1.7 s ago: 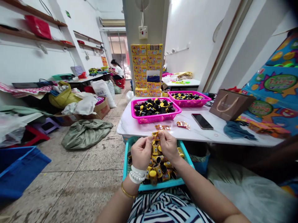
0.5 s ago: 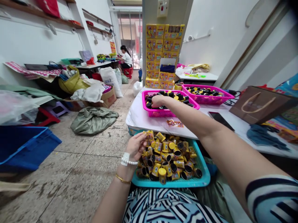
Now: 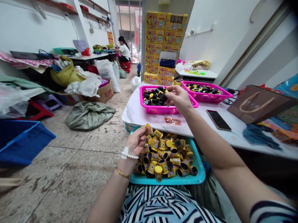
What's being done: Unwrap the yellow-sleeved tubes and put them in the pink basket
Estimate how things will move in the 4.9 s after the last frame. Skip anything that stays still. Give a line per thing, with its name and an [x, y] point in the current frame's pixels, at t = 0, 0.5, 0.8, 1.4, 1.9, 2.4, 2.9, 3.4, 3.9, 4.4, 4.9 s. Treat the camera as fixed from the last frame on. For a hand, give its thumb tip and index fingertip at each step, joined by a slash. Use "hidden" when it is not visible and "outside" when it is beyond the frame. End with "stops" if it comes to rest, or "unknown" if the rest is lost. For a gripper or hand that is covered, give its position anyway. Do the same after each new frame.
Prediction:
yellow printed sleeve: [148, 129] [153, 127] [153, 129] [153, 138] [157, 138] [159, 141] [159, 141] [163, 145] [164, 146] [159, 132] [161, 133]
black tube with yellow cap: [167, 94] [161, 125] [160, 127] [158, 138] [159, 138] [161, 140] [161, 142] [164, 145] [165, 147] [160, 132] [161, 133]
left hand: [148, 128]/[146, 129] [154, 128]/[153, 127] [152, 127]/[150, 129] [158, 137]/[158, 135] [160, 138]/[159, 136] [163, 144]/[165, 137] [161, 143]/[160, 140] [163, 141]/[162, 147] [165, 137]/[165, 149] [163, 134]/[159, 133] [160, 122]/[158, 127]
right hand: [164, 95]/[163, 91] [164, 124]/[164, 122] [161, 128]/[164, 125] [159, 143]/[161, 136] [163, 143]/[162, 136] [163, 144]/[164, 139] [163, 147]/[165, 141] [166, 148]/[164, 142] [167, 151]/[165, 147] [168, 120]/[168, 117] [167, 118]/[167, 120]

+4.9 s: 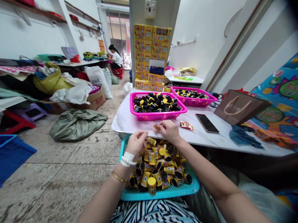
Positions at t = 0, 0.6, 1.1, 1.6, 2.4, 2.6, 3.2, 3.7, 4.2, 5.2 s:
yellow printed sleeve: [157, 128] [151, 139] [148, 140] [145, 140] [142, 133] [140, 135] [145, 135] [144, 135] [145, 138] [144, 142]
black tube with yellow cap: hidden hidden hidden hidden hidden [159, 102] [158, 128] [152, 131] [152, 138] [150, 141]
left hand: [151, 130]/[149, 134] [151, 138]/[149, 140] [143, 140]/[140, 140] unknown
right hand: [159, 124]/[159, 126] [153, 136]/[150, 140] [152, 141]/[153, 146] [149, 143]/[149, 148] [154, 105]/[156, 101] [155, 104]/[158, 103] [157, 130]/[157, 125] [153, 133]/[154, 129] [153, 143]/[151, 136] [150, 148]/[151, 137]

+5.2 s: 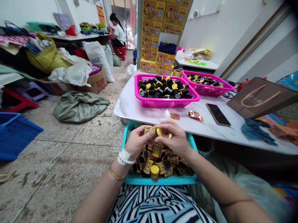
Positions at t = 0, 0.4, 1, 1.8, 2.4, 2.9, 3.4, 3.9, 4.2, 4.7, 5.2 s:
yellow printed sleeve: [150, 132] [153, 132] [158, 134] [163, 143] [164, 142] [160, 132] [161, 130] [161, 130] [161, 130] hidden hidden
black tube with yellow cap: [156, 132] [158, 133] [160, 134] [164, 144] [165, 142] [161, 132] [161, 130] [161, 130] [161, 130] hidden hidden
yellow printed sleeve: [175, 116] [175, 116] [175, 116] [175, 116] [175, 116] [174, 116] [174, 115] [174, 116] [174, 110] [163, 132] [151, 136]
left hand: [154, 132]/[152, 128] [161, 129]/[160, 130] [163, 134]/[163, 132] [162, 132]/[160, 142] [166, 133]/[162, 140] [162, 124]/[157, 131] [162, 131]/[158, 118] [159, 125]/[156, 122] [160, 124]/[158, 125] [156, 131]/[156, 134] [150, 133]/[148, 139]
right hand: [157, 139]/[157, 128] [161, 139]/[159, 130] [163, 139]/[161, 130] [168, 147]/[166, 138] [170, 136]/[167, 134] [176, 114]/[175, 115] [177, 115]/[176, 116] [177, 115]/[176, 114] [178, 110]/[177, 112] [168, 132]/[169, 138] [154, 140]/[156, 144]

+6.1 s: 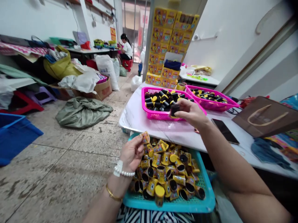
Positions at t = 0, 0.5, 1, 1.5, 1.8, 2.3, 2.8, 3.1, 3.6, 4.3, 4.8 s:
yellow printed sleeve: [145, 138] [157, 136] [157, 139] [155, 144] [159, 145] [164, 148] [171, 148] [168, 156] [173, 155] [177, 150] hidden
black tube with yellow cap: [175, 110] [169, 133] [165, 138] [161, 144] [162, 145] [164, 148] [171, 149] [168, 157] [173, 157] [174, 154] hidden
left hand: [144, 137]/[144, 137] [154, 135]/[152, 136] [157, 138]/[154, 140] [159, 145]/[158, 142] [167, 147]/[165, 144] [165, 150]/[164, 146] [171, 153]/[171, 142] [166, 148]/[164, 154] [174, 152]/[170, 161] [172, 146]/[168, 166] [174, 156]/[168, 155]
right hand: [171, 114]/[173, 110] [170, 136]/[166, 127] [164, 142]/[158, 132] [161, 152]/[159, 141] [166, 150]/[163, 142] [170, 155]/[170, 146] [173, 156]/[173, 148] [170, 164]/[168, 152] [176, 159]/[177, 157] [175, 156]/[173, 150] [205, 126]/[204, 120]

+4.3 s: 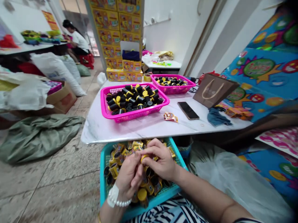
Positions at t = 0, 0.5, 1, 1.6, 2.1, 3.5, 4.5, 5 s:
yellow printed sleeve: hidden hidden hidden hidden hidden [154, 132] [154, 132] [138, 137]
left hand: [140, 150]/[141, 171] [146, 157]/[143, 157] [137, 154]/[135, 148] [127, 149]/[127, 148] [123, 150]/[124, 151] [131, 150]/[133, 152] [139, 145]/[141, 148] [137, 138]/[136, 141]
right hand: [143, 160]/[141, 155] [169, 116]/[168, 110] [168, 118]/[168, 109] [166, 115]/[162, 112] [148, 134]/[145, 126] [156, 138]/[154, 129] [159, 131]/[157, 129] [141, 139]/[143, 136]

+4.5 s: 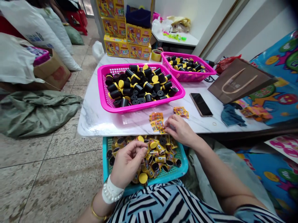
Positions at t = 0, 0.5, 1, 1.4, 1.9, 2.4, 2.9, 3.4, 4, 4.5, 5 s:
yellow printed sleeve: [161, 129] [146, 139] [147, 138] [141, 144] [137, 145] [126, 149] [125, 153] [130, 143] [132, 143] [128, 149] [138, 145]
black tube with yellow cap: hidden hidden hidden hidden hidden hidden [121, 101] [141, 137] [140, 141] [137, 148] [140, 145]
left hand: [146, 148]/[147, 149] [144, 140]/[142, 142] [131, 139]/[133, 145] [131, 145]/[134, 144] [134, 150]/[135, 149] [121, 147]/[125, 151] [123, 153]/[124, 157] [125, 144]/[129, 144] [127, 139]/[130, 142] [133, 152]/[132, 140] [136, 142]/[140, 136]
right hand: [166, 128]/[165, 126] [149, 141]/[151, 137] [147, 133]/[150, 144] [145, 138]/[149, 150] [139, 147]/[142, 153] [131, 136]/[135, 141] [125, 101]/[118, 103] [143, 141]/[143, 129] [142, 147]/[141, 136] [137, 158]/[138, 145] [146, 149]/[142, 142]

